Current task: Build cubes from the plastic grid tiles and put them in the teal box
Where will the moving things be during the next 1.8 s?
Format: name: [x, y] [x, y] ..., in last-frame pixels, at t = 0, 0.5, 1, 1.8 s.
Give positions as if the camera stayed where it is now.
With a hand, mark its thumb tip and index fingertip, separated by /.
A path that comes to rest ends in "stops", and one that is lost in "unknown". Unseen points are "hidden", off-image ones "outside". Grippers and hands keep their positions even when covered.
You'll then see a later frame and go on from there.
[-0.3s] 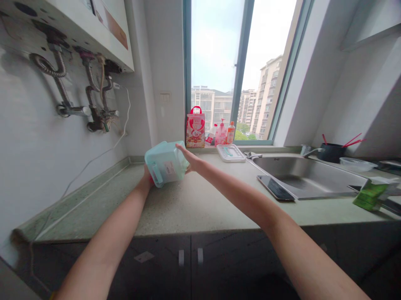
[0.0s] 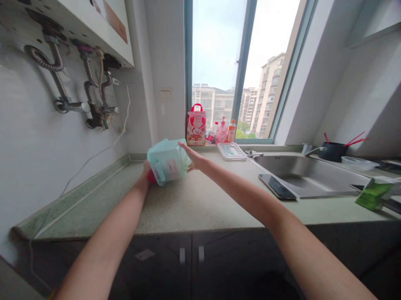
teal plastic box: [169, 162] [173, 161] [177, 161] [185, 161]
pile of multicolored plastic grid tiles: [152, 176] [155, 179] [158, 182] [160, 176]

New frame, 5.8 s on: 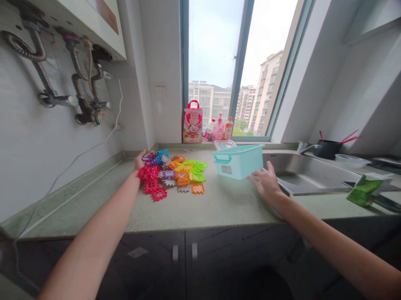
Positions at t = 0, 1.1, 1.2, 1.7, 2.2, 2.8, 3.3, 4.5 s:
pile of multicolored plastic grid tiles: [170, 173] [170, 174] [170, 174] [171, 173] [171, 173] [170, 174] [164, 173] [160, 173]
right hand: [252, 173]/[263, 160] [235, 168]/[234, 166] [240, 166]/[239, 164] [242, 158]/[243, 145] [242, 156]/[242, 151] [205, 177]/[201, 167] [200, 169]/[196, 165] [198, 168]/[197, 164]

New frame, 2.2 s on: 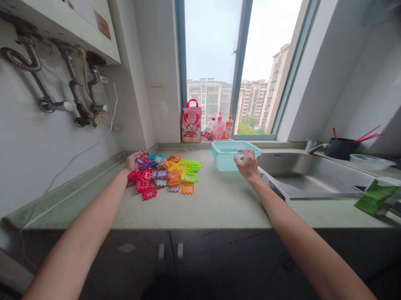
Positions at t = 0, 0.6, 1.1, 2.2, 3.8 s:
pile of multicolored plastic grid tiles: [162, 173] [162, 173] [154, 172] [152, 172] [150, 174]
right hand: [236, 156]/[237, 151] [195, 177]/[193, 167] [194, 169]/[191, 164] [192, 168]/[191, 164] [196, 170]/[189, 161]

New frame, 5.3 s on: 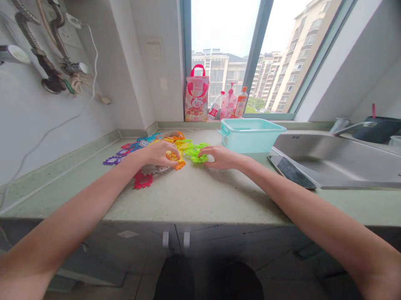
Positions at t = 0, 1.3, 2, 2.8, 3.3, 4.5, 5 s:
pile of multicolored plastic grid tiles: [149, 155] [147, 155] [146, 156] [146, 155] [146, 155] [141, 151] [141, 151]
left hand: [178, 163]/[179, 161] [183, 148]/[186, 144] [189, 152]/[186, 143] [184, 151]/[190, 147] [181, 152]/[187, 146] [192, 152]/[190, 145] [189, 167]/[190, 144]
right hand: [205, 164]/[197, 159] [203, 155]/[200, 152] [205, 153]/[202, 152] [203, 151]/[202, 151] [203, 151]/[200, 147] [277, 170]/[288, 161] [304, 163]/[294, 157]

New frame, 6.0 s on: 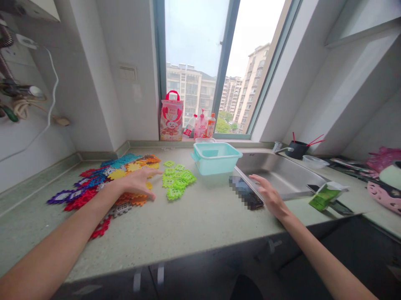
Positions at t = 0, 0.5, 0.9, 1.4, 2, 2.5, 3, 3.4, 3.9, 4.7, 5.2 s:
bunch of lime green grid tiles: [177, 180] [177, 180] [177, 180] [183, 192] [180, 191] [177, 203] stops
lime green grid tile: hidden hidden hidden hidden [170, 181] [170, 181] [169, 183] [166, 176] [172, 186] [171, 186] [168, 195]
left hand: [154, 198]/[164, 173] [172, 177]/[173, 165] [183, 160]/[185, 159] [185, 177]/[185, 172] [166, 185]/[173, 179] [158, 180]/[172, 178] [166, 185]/[164, 184] [166, 180]/[168, 176] [173, 190]/[177, 185] [171, 193]/[174, 182] [167, 208]/[173, 191]
right hand: [259, 186]/[250, 177] [259, 193]/[248, 183] [188, 177]/[183, 172] [189, 178]/[186, 169] [190, 181]/[190, 185] [194, 178]/[188, 178] [193, 185]/[189, 185] [194, 188]/[190, 185] [193, 187]/[188, 184] [193, 187]/[187, 183] [194, 186]/[190, 177]

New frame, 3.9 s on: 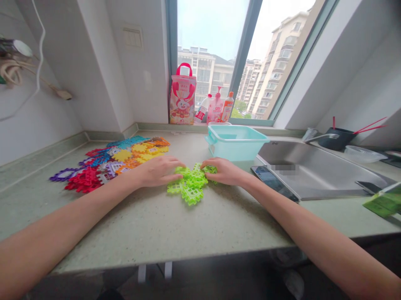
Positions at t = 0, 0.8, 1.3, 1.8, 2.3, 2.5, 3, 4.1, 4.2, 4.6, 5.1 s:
lime green grid tile: [182, 172] [180, 171] [177, 181] [180, 176] [182, 175] [182, 171] [182, 170] [183, 171] [183, 171] [185, 172] [186, 175]
lime green grid tile: hidden [207, 170] [208, 167] [208, 163] [206, 161] [199, 167] [202, 172] [205, 170] [203, 168] [198, 171] [194, 174]
left hand: [182, 176]/[187, 170] [181, 178]/[184, 166] [176, 196]/[183, 177] [180, 188]/[181, 175] [182, 185]/[185, 171] [184, 183]/[186, 169] [184, 183]/[186, 169] [184, 182]/[185, 168] [182, 183]/[182, 166] [188, 183]/[185, 173] [185, 192]/[187, 163]
right hand: [206, 174]/[200, 171] [206, 174]/[198, 169] [207, 173]/[202, 163] [209, 170]/[201, 160] [208, 162]/[202, 158] [204, 168]/[199, 167] [198, 180]/[196, 175] [198, 179]/[196, 170] [198, 176]/[196, 166] [189, 178]/[188, 168] [187, 185]/[185, 174]

